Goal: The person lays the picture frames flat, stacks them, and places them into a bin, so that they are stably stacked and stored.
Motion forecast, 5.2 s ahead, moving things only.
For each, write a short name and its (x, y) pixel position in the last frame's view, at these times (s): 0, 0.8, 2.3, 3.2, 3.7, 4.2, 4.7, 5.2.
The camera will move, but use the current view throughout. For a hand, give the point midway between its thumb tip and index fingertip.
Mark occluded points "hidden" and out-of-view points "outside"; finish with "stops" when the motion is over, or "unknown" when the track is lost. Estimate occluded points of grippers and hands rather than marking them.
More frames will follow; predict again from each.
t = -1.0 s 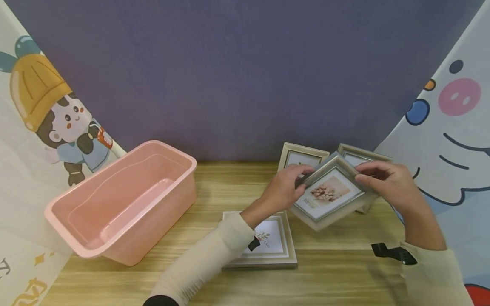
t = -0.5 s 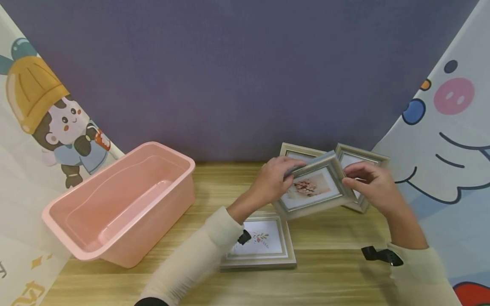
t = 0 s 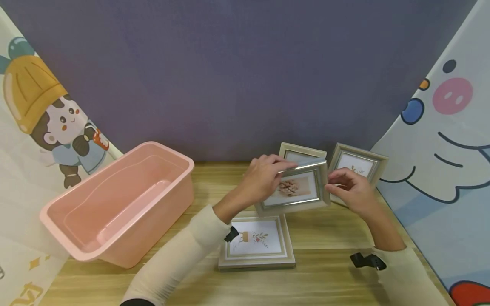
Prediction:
silver picture frame with pink flower print: (292, 188) (265, 192) (265, 194) (267, 192) (270, 191) (270, 192) (266, 196) (265, 196)
left hand: (291, 170) (273, 177) (271, 177) (259, 177) (244, 176) (242, 172) stops
right hand: (331, 183) (304, 196) (300, 181) (303, 180) (308, 181) (307, 183) (305, 185) (304, 186)

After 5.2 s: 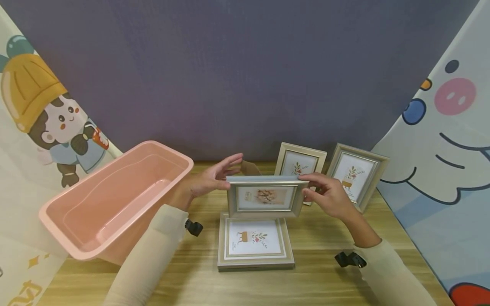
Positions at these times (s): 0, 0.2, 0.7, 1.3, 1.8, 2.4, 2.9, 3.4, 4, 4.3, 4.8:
silver picture frame with pink flower print: (265, 196) (266, 196) (268, 195) (268, 195) (264, 204) (257, 221) (254, 230) stops
left hand: (239, 169) (240, 170) (238, 175) (237, 182) (234, 180) (227, 196) (226, 206) (226, 208) (226, 208) (227, 194) (244, 171)
right hand: (304, 186) (304, 186) (306, 185) (307, 185) (302, 184) (287, 195) (282, 205) (281, 208) (281, 209) (286, 202) (307, 173)

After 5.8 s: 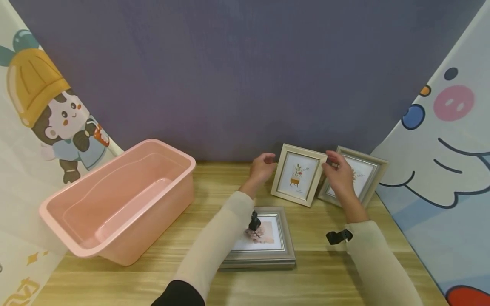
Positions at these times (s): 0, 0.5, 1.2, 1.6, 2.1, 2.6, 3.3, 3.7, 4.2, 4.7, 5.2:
cream picture frame with deer print: (298, 175) (298, 175) (298, 175) (299, 174) (301, 169) (303, 166) (300, 164) (289, 165) (277, 169) (273, 181) (266, 191)
left hand: (278, 160) (283, 161) (280, 161) (281, 161) (283, 155) (281, 161) (270, 165) (260, 159) (252, 156) (249, 165) (242, 176)
right hand: (329, 158) (329, 158) (329, 159) (329, 159) (333, 154) (338, 156) (337, 162) (327, 171) (314, 183) (310, 180) (305, 184)

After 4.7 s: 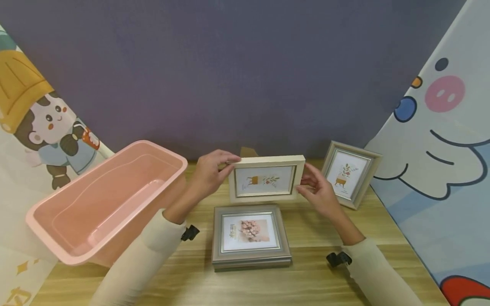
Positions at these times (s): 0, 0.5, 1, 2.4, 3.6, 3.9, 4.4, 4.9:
cream picture frame with deer print: (266, 179) (259, 190) (260, 192) (256, 195) (250, 223) (250, 226) stops
left hand: (241, 164) (234, 176) (232, 178) (227, 177) (221, 195) (221, 201) stops
right hand: (304, 176) (298, 181) (299, 184) (296, 187) (281, 196) (279, 201) stops

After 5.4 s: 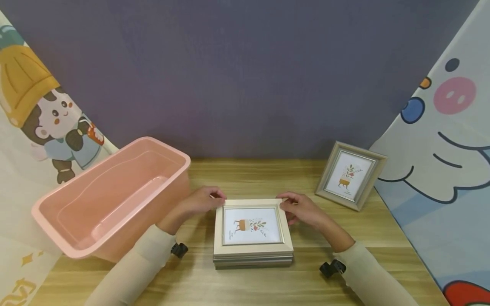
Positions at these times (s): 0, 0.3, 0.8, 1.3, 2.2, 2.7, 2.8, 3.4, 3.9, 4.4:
left hand: (226, 201) (233, 186) (263, 163) (294, 157) (325, 162) (327, 165) (329, 165) (331, 169) stops
right hand: (281, 202) (286, 195) (308, 169) (345, 144) (381, 144) (384, 152) (385, 152) stops

